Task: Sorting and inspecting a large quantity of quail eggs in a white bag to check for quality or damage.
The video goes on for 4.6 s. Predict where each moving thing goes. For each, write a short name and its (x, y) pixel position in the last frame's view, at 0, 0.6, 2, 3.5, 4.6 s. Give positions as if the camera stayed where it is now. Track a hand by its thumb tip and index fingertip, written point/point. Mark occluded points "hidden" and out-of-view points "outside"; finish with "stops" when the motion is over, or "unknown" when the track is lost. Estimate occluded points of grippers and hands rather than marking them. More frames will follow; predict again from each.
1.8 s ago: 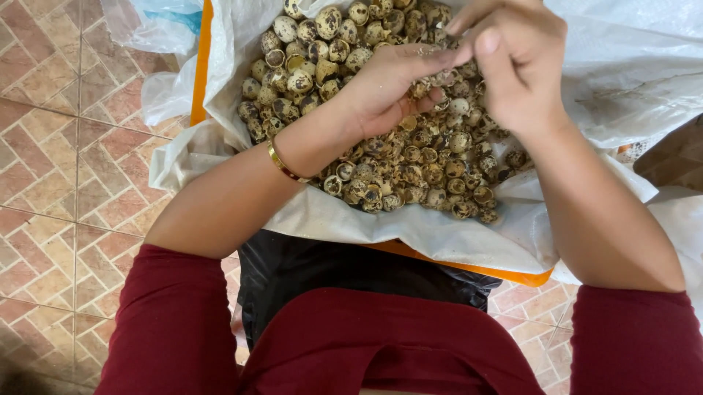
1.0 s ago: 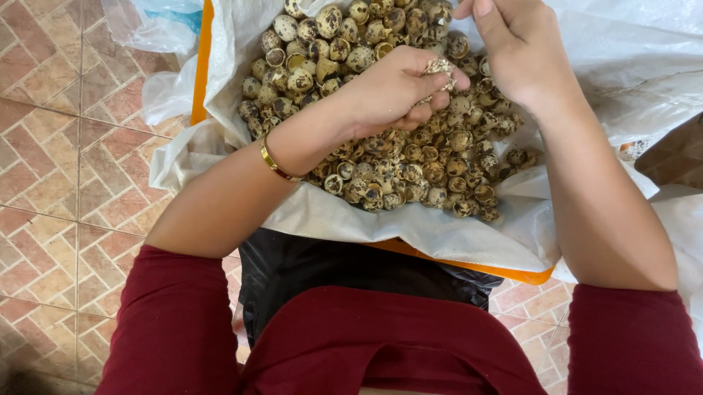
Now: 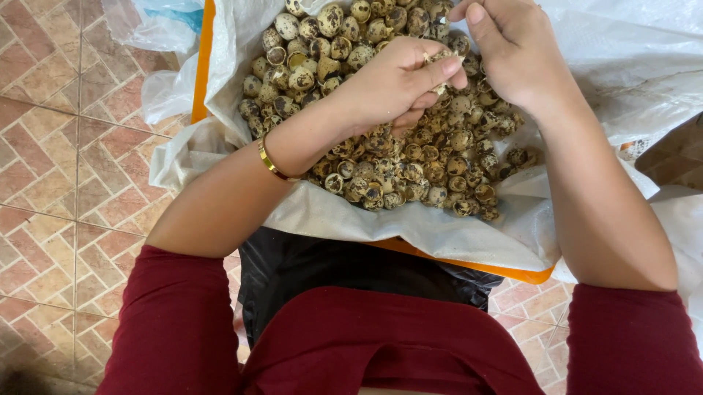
clump of crushed quail eggshell: (444, 68) (459, 63) (443, 60) (421, 46) (425, 74)
left hand: (460, 61)/(461, 90) (461, 69)/(445, 91) (453, 46)/(453, 80) (420, 43)/(449, 33) (442, 46)/(457, 56)

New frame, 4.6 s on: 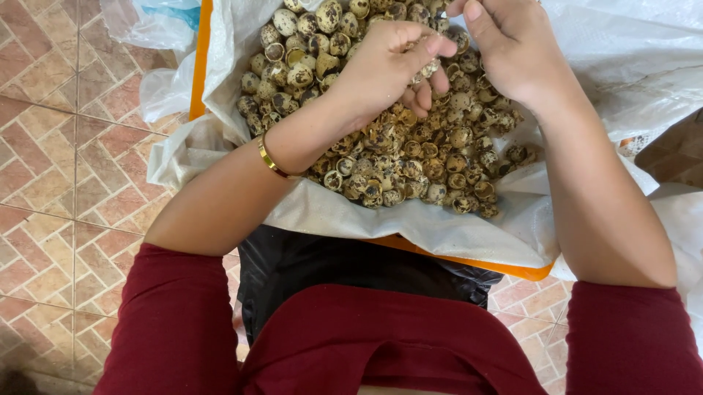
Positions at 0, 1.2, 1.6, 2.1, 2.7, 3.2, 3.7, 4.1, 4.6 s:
clump of crushed quail eggshell: (424, 70) (409, 47) hidden hidden hidden hidden hidden hidden hidden
left hand: (441, 42)/(457, 52) (414, 0)/(426, 29) (434, 47)/(439, 57) (400, 117)/(417, 110) (394, 139)/(412, 128) (394, 147)/(402, 146) (393, 152)/(423, 139) (400, 152)/(411, 155) (403, 123)/(409, 126)
right hand: outside/(455, 20) (401, 131)/(421, 133) (443, 61)/(462, 68) (447, 62)/(459, 52) (440, 64)/(453, 50) (440, 62)/(454, 54) (439, 66)/(454, 60) (441, 66)/(458, 56) (495, 118)/(524, 82)

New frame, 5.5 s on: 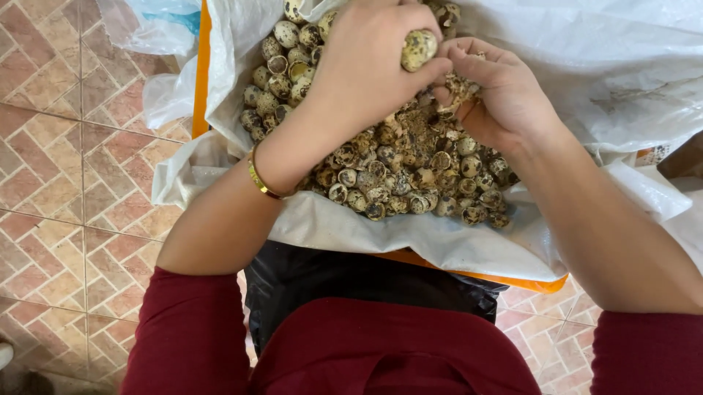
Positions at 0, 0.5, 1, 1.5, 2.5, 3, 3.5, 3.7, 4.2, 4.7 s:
handful of crushed quail eggshells: (459, 88) (508, 68) (498, 74) (508, 69) (510, 63) (511, 63) (509, 61) (509, 63) (501, 69) (475, 83)
speckled quail egg: (418, 49) (397, 117) hidden hidden hidden hidden hidden hidden hidden hidden
left hand: (454, 64)/(432, 51) (395, 156)/(402, 92) (436, 163)/(429, 152) (434, 196)/(421, 167) (434, 199)/(457, 182) (454, 204)/(446, 208) (445, 197)/(441, 200) (428, 201)/(465, 191) (431, 196)/(422, 192) (438, 121)/(456, 107)
right hand: (447, 51)/(436, 53) (536, 10)/(506, 72) (514, 13)/(499, 43) (504, 10)/(493, 32) (510, 6)/(496, 33) (506, 13)/(496, 34) (502, 9)/(493, 33) (501, 12)/(492, 35) (494, 20)/(483, 40) (473, 37)/(458, 56)

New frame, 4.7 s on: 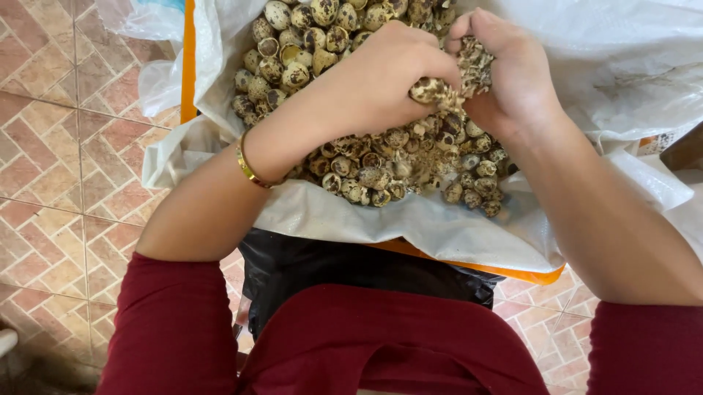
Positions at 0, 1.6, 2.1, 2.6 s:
handful of crushed quail eggshells: (473, 68) (488, 66) (480, 67) (494, 74)
right hand: (472, 18)/(456, 39) outside/(486, 71) (484, 7)/(465, 31) (524, 4)/(486, 74)

